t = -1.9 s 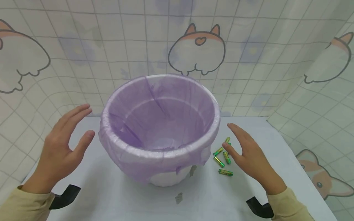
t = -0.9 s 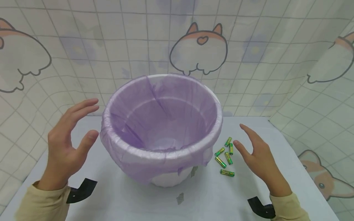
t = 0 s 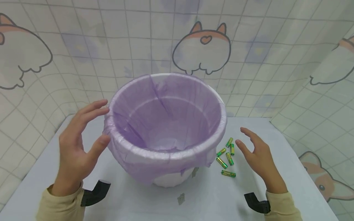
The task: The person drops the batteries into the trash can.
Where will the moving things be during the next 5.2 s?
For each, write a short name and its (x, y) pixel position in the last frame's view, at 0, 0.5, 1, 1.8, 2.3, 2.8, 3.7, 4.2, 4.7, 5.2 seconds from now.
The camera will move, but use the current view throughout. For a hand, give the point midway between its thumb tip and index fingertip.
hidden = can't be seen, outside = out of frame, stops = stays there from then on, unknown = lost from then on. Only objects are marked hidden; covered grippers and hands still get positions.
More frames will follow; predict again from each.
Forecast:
left hand: (111, 119) (114, 119) (117, 119) (120, 120) stops
right hand: (235, 134) (235, 134) (235, 135) (233, 141) (233, 144) (232, 146) (230, 147) (230, 148) (230, 145) (230, 142)

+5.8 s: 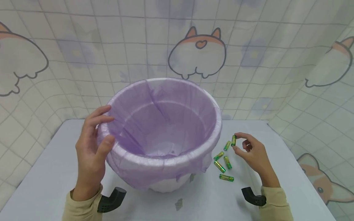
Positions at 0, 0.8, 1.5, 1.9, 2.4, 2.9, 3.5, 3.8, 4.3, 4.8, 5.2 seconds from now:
green and yellow battery: (233, 140) (233, 138) (234, 135) (234, 133) (234, 131) (232, 127) (229, 121) (223, 119) (217, 116) (212, 113) (208, 114)
right hand: (232, 140) (231, 139) (233, 136) (233, 135) (232, 133) (232, 129) (229, 123) (225, 121) (218, 119) (213, 115) (210, 116)

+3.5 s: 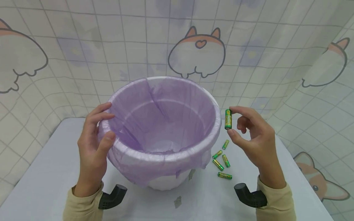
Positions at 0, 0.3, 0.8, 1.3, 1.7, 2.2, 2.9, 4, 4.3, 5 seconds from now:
green and yellow battery: (228, 119) (222, 117) (216, 114) (211, 111) (208, 112) (208, 113) hidden hidden hidden hidden
right hand: (228, 121) (224, 119) (217, 117) (213, 113) (210, 114) (210, 115) (215, 115) (226, 122) (228, 124) (230, 130)

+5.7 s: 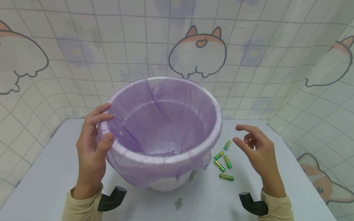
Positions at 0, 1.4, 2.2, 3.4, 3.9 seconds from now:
right hand: (232, 132) (230, 134) (229, 137) (227, 141) (226, 141)

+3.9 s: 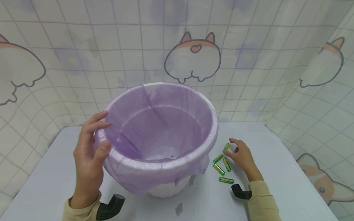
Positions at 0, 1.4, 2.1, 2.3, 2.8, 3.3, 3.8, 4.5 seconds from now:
green and yellow battery: (226, 148) (226, 149) (225, 142) (224, 139) (222, 137) (222, 134) (219, 134) (223, 131)
right hand: (224, 144) (223, 147) (223, 141) (222, 139) (220, 136) (221, 134) (217, 135) (222, 132)

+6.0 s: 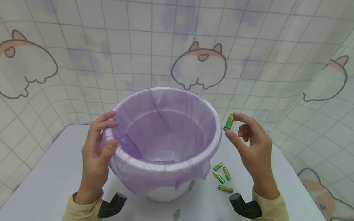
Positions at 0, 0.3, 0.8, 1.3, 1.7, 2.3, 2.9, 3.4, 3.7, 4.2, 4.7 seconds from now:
green and yellow battery: (229, 122) (226, 119) (220, 120) (217, 118) (203, 144) hidden hidden hidden hidden hidden hidden
right hand: (227, 125) (225, 121) (220, 121) (217, 119) (213, 122) (221, 126) (229, 133) (235, 142) (236, 145) (235, 146) (233, 147)

